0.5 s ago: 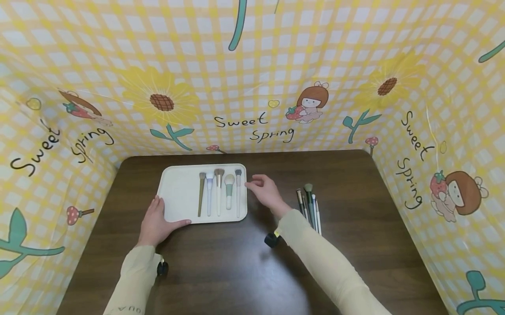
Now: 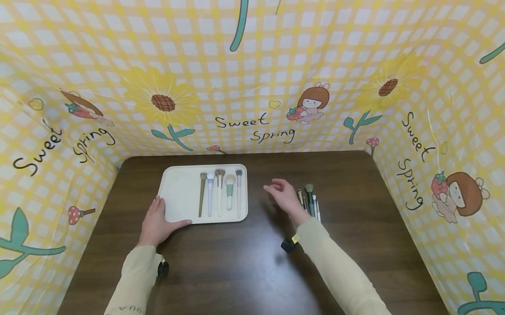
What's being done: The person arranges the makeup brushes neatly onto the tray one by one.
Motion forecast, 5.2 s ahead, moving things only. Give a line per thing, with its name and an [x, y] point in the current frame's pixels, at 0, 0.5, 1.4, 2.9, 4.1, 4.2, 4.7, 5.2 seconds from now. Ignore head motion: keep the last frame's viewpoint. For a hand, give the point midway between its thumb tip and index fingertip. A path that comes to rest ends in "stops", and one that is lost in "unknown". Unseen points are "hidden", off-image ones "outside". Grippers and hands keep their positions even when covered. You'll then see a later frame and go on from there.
black-handled makeup brush: [301, 199] [302, 203] [303, 210] [295, 213] [284, 204] [282, 203] [268, 206] [251, 204]
right hand: [261, 183] [282, 186] [294, 210] [288, 220] [277, 214] [274, 214] [261, 216] [244, 216]

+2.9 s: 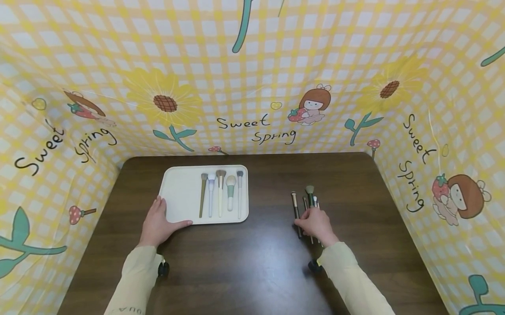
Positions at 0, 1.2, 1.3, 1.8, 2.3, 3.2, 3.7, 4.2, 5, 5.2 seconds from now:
black-handled makeup brush: [297, 214] [286, 205] [284, 204] [270, 206] [252, 205] [241, 198] [233, 199] [227, 197] [209, 197] [205, 197]
right hand: [289, 221] [277, 215] [275, 215] [262, 217] [245, 217] [233, 210] [227, 213] [225, 212] [227, 201] [227, 202]

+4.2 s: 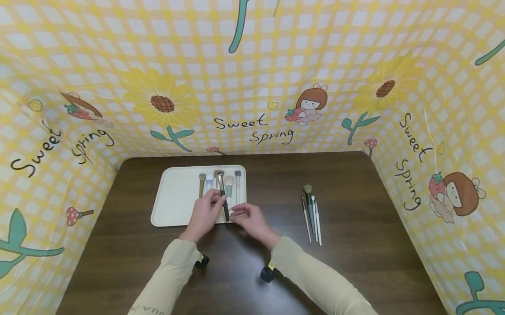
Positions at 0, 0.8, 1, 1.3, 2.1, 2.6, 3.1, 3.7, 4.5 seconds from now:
black-handled makeup brush: [224, 197] [207, 197] [203, 197] [194, 195] [190, 194] [192, 196] stops
left hand: [217, 196] [200, 193] [196, 193] [188, 191] [184, 189] [185, 193] [185, 194] [185, 193] [174, 187]
right hand: [223, 212] [225, 201] stops

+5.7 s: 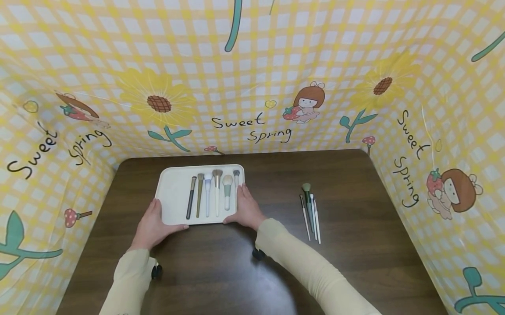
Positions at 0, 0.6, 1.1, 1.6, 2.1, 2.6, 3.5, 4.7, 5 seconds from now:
thin cream-handled makeup brush: [305, 218] [305, 218] [305, 218] [305, 218] [305, 218] [302, 220] [298, 219] [287, 206] [285, 202]
right hand: [224, 201] [232, 195] [258, 189] [277, 197] [290, 216] [296, 226] [295, 228] [284, 217] [281, 212]

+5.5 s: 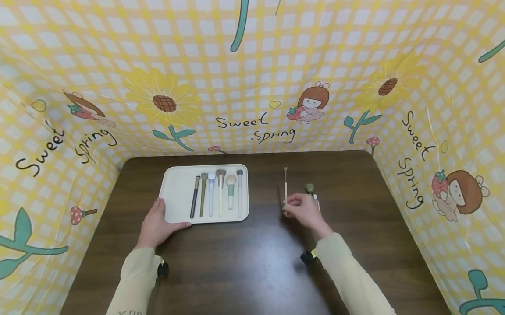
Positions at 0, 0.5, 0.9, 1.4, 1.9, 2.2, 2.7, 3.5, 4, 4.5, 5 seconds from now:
thin cream-handled makeup brush: [286, 192] [271, 187] [261, 189] [250, 191] [243, 194] [238, 195] [233, 198] [233, 200] [226, 200] [221, 201] [217, 201]
right hand: [276, 205] [261, 200] [251, 202] [241, 205] [234, 208] [229, 209] [226, 212] [224, 213] [230, 204] stops

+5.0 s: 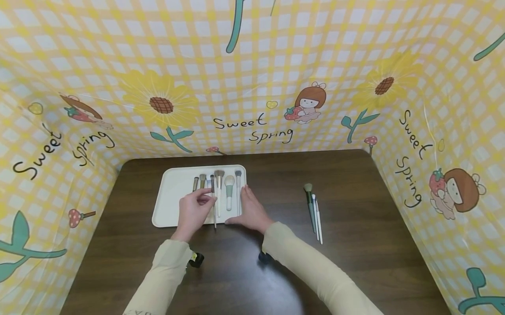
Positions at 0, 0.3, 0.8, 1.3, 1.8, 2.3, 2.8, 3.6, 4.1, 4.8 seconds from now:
thin cream-handled makeup brush: [214, 202] [211, 201] [197, 193] [185, 184] [181, 182] [183, 194] [187, 196] stops
left hand: [207, 193] [204, 192] [193, 188] [179, 178] [176, 177] [176, 188] [180, 191] [180, 191] [180, 190] [174, 182]

